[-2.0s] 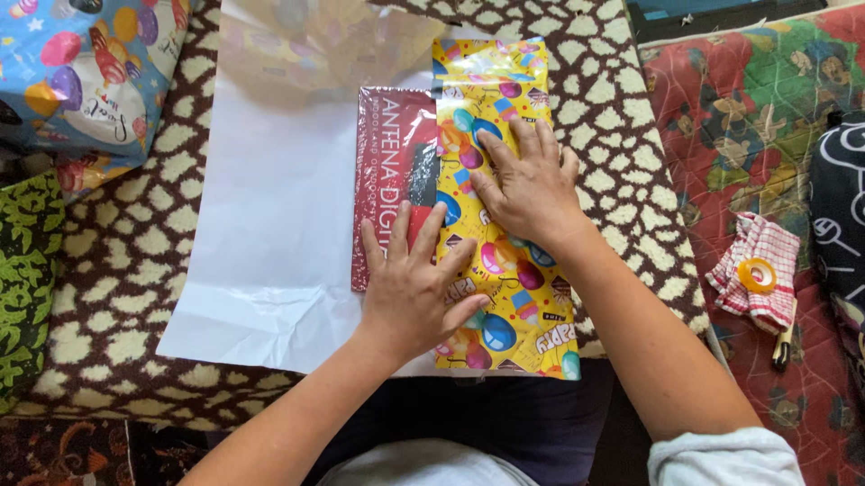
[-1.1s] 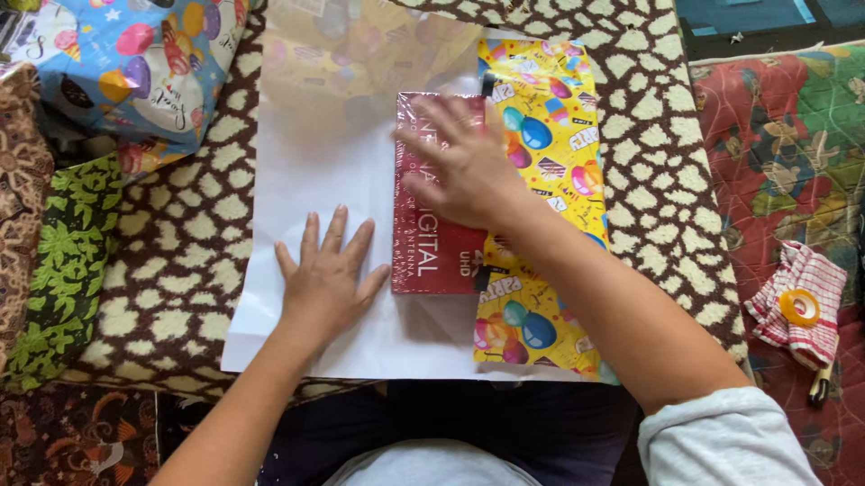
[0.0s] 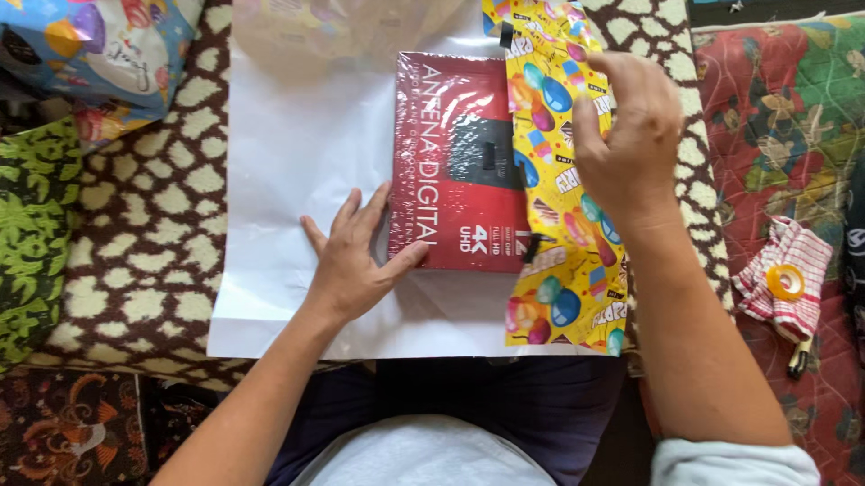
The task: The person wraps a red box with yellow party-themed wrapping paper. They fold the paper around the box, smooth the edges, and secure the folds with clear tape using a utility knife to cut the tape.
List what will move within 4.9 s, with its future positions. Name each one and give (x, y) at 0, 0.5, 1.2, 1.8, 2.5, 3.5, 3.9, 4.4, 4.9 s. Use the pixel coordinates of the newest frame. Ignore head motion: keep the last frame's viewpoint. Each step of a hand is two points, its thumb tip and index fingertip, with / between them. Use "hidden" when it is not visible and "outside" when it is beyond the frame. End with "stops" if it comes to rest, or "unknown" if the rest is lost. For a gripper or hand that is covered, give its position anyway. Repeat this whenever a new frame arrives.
red antenna box: (462, 162) (453, 168) (457, 167) (456, 162) (446, 168) stops
yellow party wrapping paper: (541, 189) (501, 188) (500, 179) (492, 189) (493, 196) (502, 187) (498, 188) (508, 193) (499, 193)
left hand: (426, 252)/(383, 185) (428, 258)/(388, 189) (446, 195)/(415, 137) (483, 260)/(444, 171) (500, 275)/(467, 194) (499, 292)/(492, 220) (499, 293)/(488, 221) (236, 159)/(183, 143) (317, 166)/(315, 138)
right hand: (587, 103)/(593, 65) (510, 169)/(541, 119) (500, 177)/(534, 117) (514, 176)/(532, 127) (508, 180)/(533, 130) (553, 136)/(592, 77) (527, 218)/(559, 164) (522, 213)/(549, 158) (523, 212)/(551, 157)

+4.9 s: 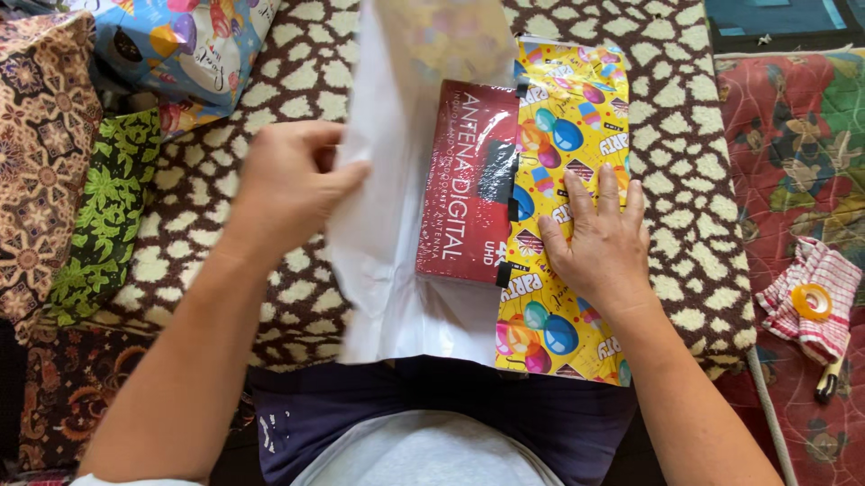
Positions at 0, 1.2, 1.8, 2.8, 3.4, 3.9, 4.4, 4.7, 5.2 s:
yellow party wrapping paper: (520, 203) (520, 221) (518, 228) (520, 221) stops
left hand: (360, 168)/(360, 145) (533, 237)/(508, 224) (542, 268)/(514, 209) (544, 275)/(523, 217) (543, 275)/(523, 216) (540, 270)/(524, 213) (529, 265)/(521, 211) (461, 214)/(416, 157) (467, 234)/(436, 168)
right hand: (544, 223)/(571, 174) (529, 161)/(525, 161) (519, 85)/(503, 84) (558, 20)/(555, 39) (558, 71)/(599, 33) (557, 191)/(586, 147) (513, 182)/(580, 148) stops

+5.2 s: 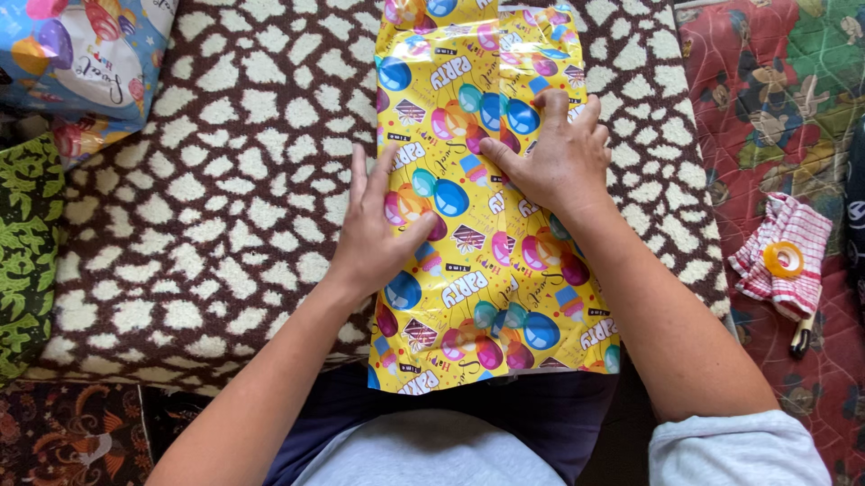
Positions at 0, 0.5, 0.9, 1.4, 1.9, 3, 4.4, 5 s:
yellow party wrapping paper: (489, 196) (483, 189) (478, 196) (497, 215) (490, 211) (499, 196) (492, 186) (493, 175)
left hand: (434, 218)/(391, 146) (490, 320)/(461, 214) (468, 259)/(442, 190) (471, 229)/(442, 154) (473, 225)/(438, 147) (493, 260)/(491, 203) (492, 283)/(488, 176) (486, 248)/(488, 173)
right hand: (480, 151)/(544, 102) (473, 147)/(537, 96) (470, 153)/(510, 83) (450, 159)/(486, 96) (493, 177)/(504, 108) (542, 215)/(582, 144) (573, 250)/(593, 208) (569, 245)/(585, 197)

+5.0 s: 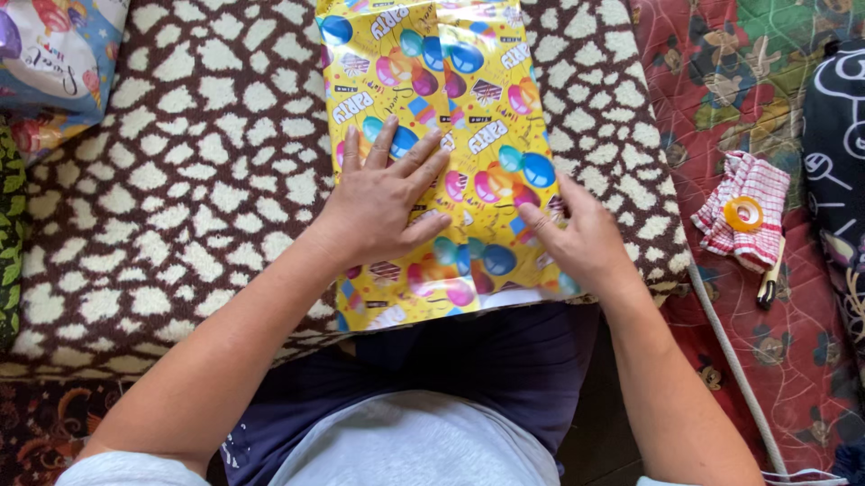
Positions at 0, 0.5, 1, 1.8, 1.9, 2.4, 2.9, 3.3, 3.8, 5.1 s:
yellow party wrapping paper: (446, 149) (436, 137) (452, 150) (450, 140) (445, 138) (446, 135) (450, 130) (457, 136) (460, 133) (456, 122)
red and white checkered cloth: (743, 208) (743, 208) (743, 208) (743, 208) (743, 208) (743, 208) (743, 208) (767, 173) (742, 50) (472, 141)
yellowish roll of clear tape: (742, 213) (742, 213) (742, 213) (742, 213) (742, 213) (742, 213) (745, 204) (762, 165) (813, 48) (562, 147)
left hand: (446, 220)/(443, 149) (451, 214)/(450, 118) (432, 243)/(448, 135) (441, 253)/(441, 135) (442, 249)/(442, 137) (449, 241)/(453, 137) (458, 239)/(454, 135) (455, 243)/(450, 141) (454, 248)/(454, 142) (492, 232)/(491, 134)
right hand: (522, 208)/(534, 163) (477, 275)/(481, 249) (480, 255)/(483, 141) (459, 255)/(463, 129) (462, 252)/(473, 131) (545, 197)/(584, 130) (715, 207)/(765, 193) (737, 208)/(752, 200) (763, 62)/(766, 34) (538, 169)/(561, 118)

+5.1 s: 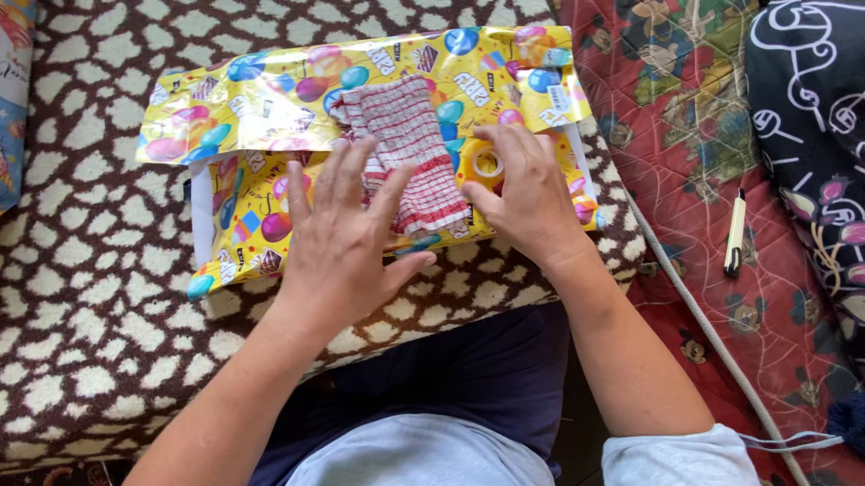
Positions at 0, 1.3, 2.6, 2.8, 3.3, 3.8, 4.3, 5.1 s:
yellow party wrapping paper: (372, 151) (287, 202) stops
yellowish roll of clear tape: (484, 163) (289, 327) (289, 326) (286, 328) (291, 324) (292, 316) (294, 322) (293, 327)
left hand: (427, 260)/(406, 163) (306, 355)/(264, 296) (297, 352)/(257, 302) (302, 360)/(270, 296) (282, 343)/(286, 315) (261, 316)/(285, 293) (285, 319)/(298, 286) (272, 322)/(305, 299)
right hand: (467, 185)/(481, 131) (327, 329)/(310, 310) (329, 326)/(305, 322) (323, 322)/(309, 306) (313, 330)/(301, 301) (315, 329)/(306, 301) (307, 339)/(299, 302) (308, 349)/(299, 333)

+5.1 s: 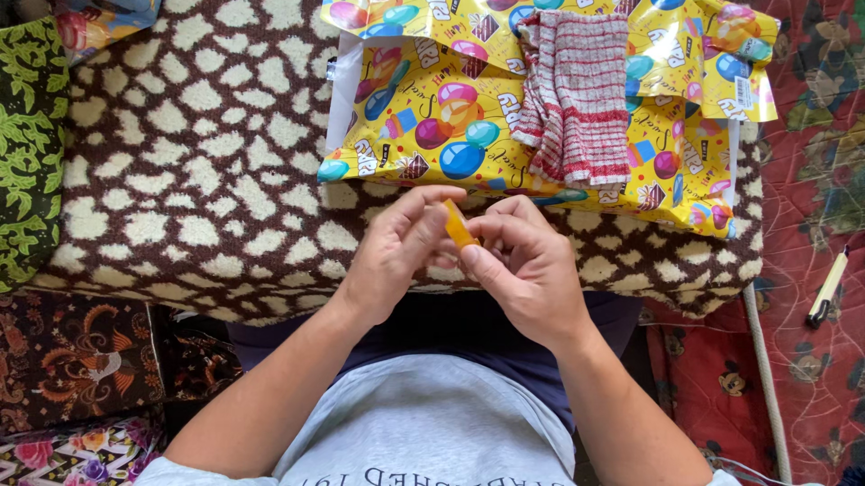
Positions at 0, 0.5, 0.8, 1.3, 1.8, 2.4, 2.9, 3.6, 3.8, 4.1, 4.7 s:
yellowish roll of clear tape: (458, 227) (457, 232) (457, 225) (458, 233) (441, 270) (450, 255) (447, 258) (451, 246) (461, 250) (474, 220) (497, 255)
left hand: (441, 214)/(461, 206) (429, 207)/(460, 220) (441, 223)/(456, 192) (457, 265)/(464, 195) (434, 275)/(469, 244) (426, 237)/(473, 247) (423, 237)/(465, 251) (421, 214)/(469, 256) (430, 210)/(478, 233) (484, 266)/(470, 184) (501, 254)/(503, 220)
right hand: (466, 253)/(460, 235) (474, 250)/(459, 235) (470, 240)/(461, 232) (468, 253)/(462, 243) (469, 265)/(462, 257) (478, 239)/(480, 238) (477, 249)/(475, 242) (490, 230)/(492, 228) (493, 223)/(492, 220) (500, 223)/(497, 225) (520, 216)/(514, 219)

